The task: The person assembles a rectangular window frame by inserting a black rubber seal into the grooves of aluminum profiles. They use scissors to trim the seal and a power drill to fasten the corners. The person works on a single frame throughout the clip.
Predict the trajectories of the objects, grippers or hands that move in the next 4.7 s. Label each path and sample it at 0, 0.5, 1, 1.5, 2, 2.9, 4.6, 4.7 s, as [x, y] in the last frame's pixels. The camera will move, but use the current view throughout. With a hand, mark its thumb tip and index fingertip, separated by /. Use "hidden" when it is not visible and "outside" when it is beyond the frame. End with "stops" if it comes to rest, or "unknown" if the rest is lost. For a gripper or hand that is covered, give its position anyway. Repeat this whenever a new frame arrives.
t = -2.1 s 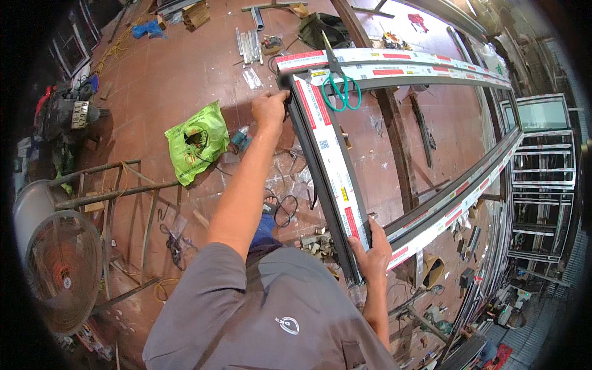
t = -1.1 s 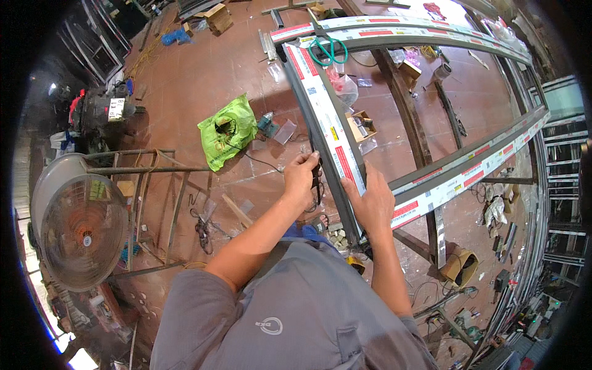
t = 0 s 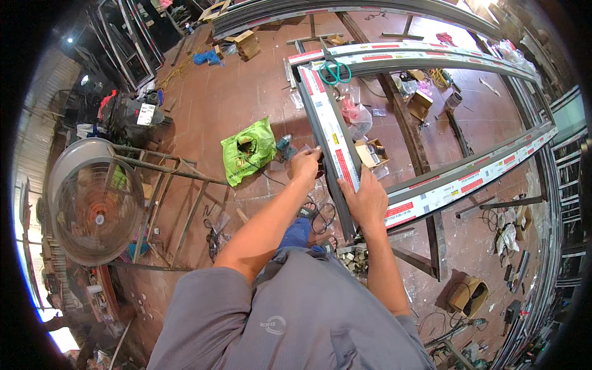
black rubber seal strip: [322, 155] [321, 152] [318, 152] [318, 154] [320, 153] [321, 154] [325, 189] [325, 190]
left hand: [319, 149]/[321, 153] [318, 140]/[318, 143] [313, 135]/[313, 140] [312, 129]/[308, 136] [307, 123]/[306, 131] [296, 84]/[295, 89] [326, 184]/[327, 189] [326, 183]/[327, 189]

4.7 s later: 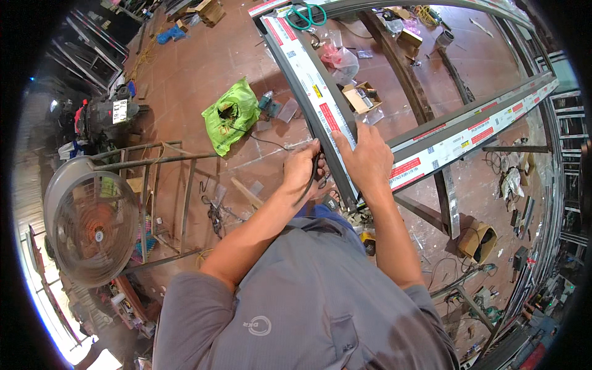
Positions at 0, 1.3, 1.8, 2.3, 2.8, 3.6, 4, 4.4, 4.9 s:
black rubber seal strip: [316, 148] [313, 124] [315, 118] [312, 112] [309, 113] [311, 109] [312, 109] stops
left hand: [316, 140]/[318, 146] [311, 123]/[312, 127] [309, 114]/[308, 119] [307, 107]/[306, 112] [305, 103]/[305, 111] [295, 83]/[294, 89] [300, 86]/[297, 94] [291, 67]/[289, 75] [277, 43]/[273, 49]

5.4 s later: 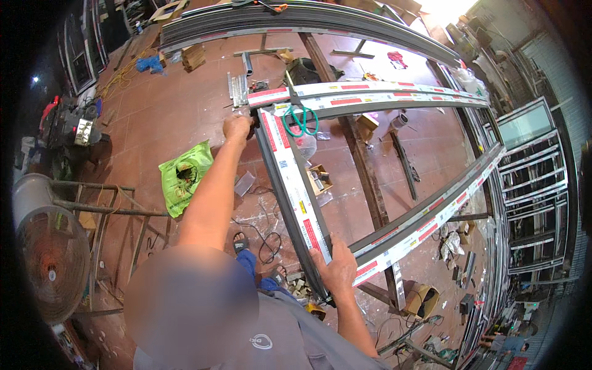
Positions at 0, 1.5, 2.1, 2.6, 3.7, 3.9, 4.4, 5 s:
black rubber seal strip: [278, 205] [281, 215] [282, 212] [283, 210] [284, 197] [281, 202] [279, 215] [286, 219]
left hand: [251, 119]/[250, 122] [283, 217]/[283, 223] [283, 208]/[277, 212] [271, 164]/[266, 171] [249, 148]/[262, 140] [247, 143]/[260, 134] [240, 170]/[257, 163] [306, 254]/[312, 259]
right hand: [313, 251]/[334, 234] [309, 246]/[329, 228] [311, 246]/[333, 229] [313, 245]/[334, 231] [328, 246]/[342, 245] [327, 247]/[340, 246] [289, 276]/[285, 275] [291, 235]/[288, 235]

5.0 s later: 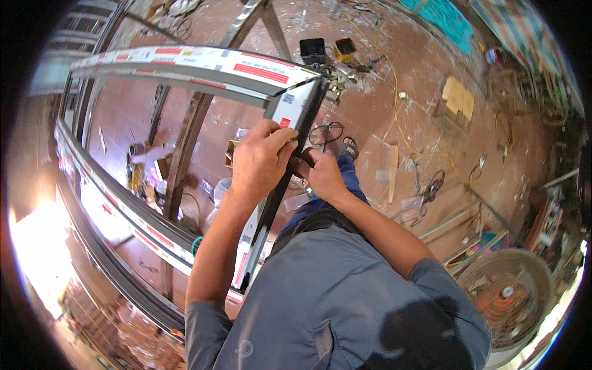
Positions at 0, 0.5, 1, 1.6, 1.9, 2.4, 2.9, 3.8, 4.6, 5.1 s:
black rubber seal strip: [286, 180] [275, 175] [271, 175] [270, 169] [267, 169] [267, 169] [270, 169] [275, 165] stops
left hand: [294, 145]/[293, 135] [306, 118]/[296, 117] [307, 121]/[289, 118] [304, 123]/[288, 117] [303, 120]/[288, 114] [304, 118]/[289, 113] [304, 117]/[288, 115] [303, 109]/[300, 101] [287, 100]/[282, 88] [291, 99]/[285, 88]
right hand: [295, 162]/[297, 161] [279, 176]/[284, 176] [279, 164]/[282, 167] [279, 163]/[280, 168] [278, 158]/[281, 164] [283, 143]/[285, 149] [287, 134]/[285, 140] [292, 123]/[290, 133] [300, 107]/[299, 117] [303, 100]/[297, 111]

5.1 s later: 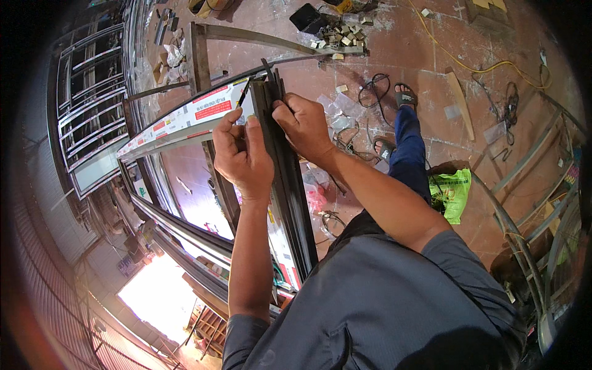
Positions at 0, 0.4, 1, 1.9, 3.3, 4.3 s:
black rubber seal strip: [293, 171] [294, 169] [294, 170] [304, 177] [318, 121] [333, 185]
left hand: [251, 119]/[239, 112] [251, 119]/[242, 113] [254, 121]/[246, 116] [262, 114]/[248, 109] [280, 117]/[264, 123] [356, 185]/[314, 188]
right hand: [272, 106]/[282, 114] [273, 95]/[285, 102] [274, 90]/[285, 99] [281, 101]/[294, 111] [294, 80]/[300, 87] [297, 92]/[306, 106]

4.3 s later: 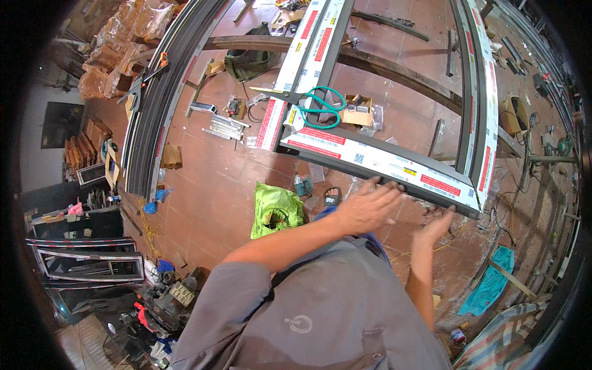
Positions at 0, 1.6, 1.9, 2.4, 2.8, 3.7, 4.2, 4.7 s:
green-handled scissors: [305, 101] [505, 244] [469, 258] [468, 254] [471, 252] [475, 249] stops
left hand: [390, 224]/[401, 194] [350, 193]/[343, 170] [419, 218]/[425, 198] [444, 227]/[441, 222] [450, 212]/[451, 213] stops
right hand: [453, 205]/[441, 202] [464, 247]/[477, 217] [461, 268]/[460, 263] [463, 265]/[460, 264] [466, 265]/[465, 262] [469, 259]/[470, 262] stops

